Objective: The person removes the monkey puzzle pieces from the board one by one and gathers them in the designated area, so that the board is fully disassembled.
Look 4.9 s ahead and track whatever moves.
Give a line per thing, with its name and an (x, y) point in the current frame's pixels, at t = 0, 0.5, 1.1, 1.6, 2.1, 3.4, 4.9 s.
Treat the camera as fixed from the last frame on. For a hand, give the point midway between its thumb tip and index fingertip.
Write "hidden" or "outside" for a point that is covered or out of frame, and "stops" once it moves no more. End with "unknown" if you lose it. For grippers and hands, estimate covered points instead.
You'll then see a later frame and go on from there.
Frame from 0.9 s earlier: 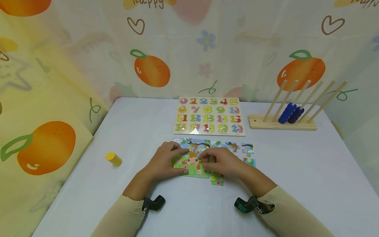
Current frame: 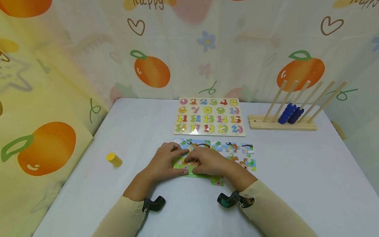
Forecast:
green puzzle piece with pink flower: (190, 169) (190, 169) (190, 169) (190, 168) (190, 168) (192, 164) (218, 166)
right hand: (186, 166) (187, 165) (189, 164) (188, 164) (185, 162) (189, 158) (215, 161)

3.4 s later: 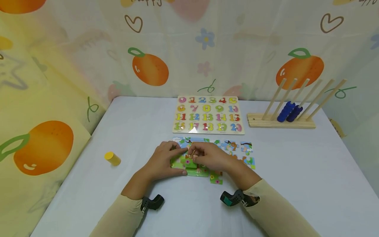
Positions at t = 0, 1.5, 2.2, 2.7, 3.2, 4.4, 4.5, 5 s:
green puzzle piece with pink flower: (191, 163) (217, 165) (228, 173) (232, 178) stops
left hand: (184, 160) (184, 160) (184, 160) (185, 160) (184, 160) (186, 160) (188, 160) (195, 162)
right hand: (187, 157) (214, 160) (225, 168) (229, 173) (229, 174) (228, 174) (228, 174) (223, 171)

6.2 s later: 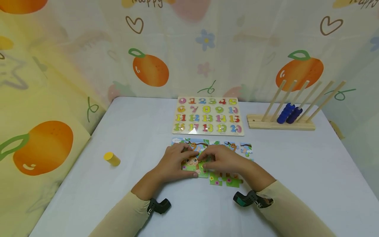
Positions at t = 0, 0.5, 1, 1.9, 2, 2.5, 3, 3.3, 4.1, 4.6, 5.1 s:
puzzle corner piece with monkey body: (201, 169) (201, 169) (201, 169) (201, 167) (201, 167) (201, 166) (200, 165) (201, 164) (218, 167) (230, 171) (242, 175)
right hand: (198, 163) (194, 166) (194, 165) (195, 166) (195, 166) (195, 166) (194, 165) (194, 163) (212, 166) (224, 169) (238, 170)

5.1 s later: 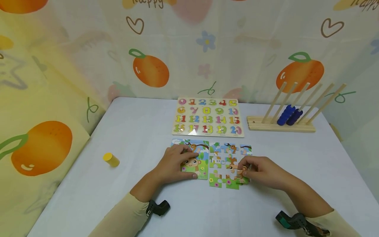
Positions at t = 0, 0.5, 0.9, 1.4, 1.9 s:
puzzle corner piece with monkey body: (242, 176) (253, 182) stops
right hand: (237, 172) (247, 176) stops

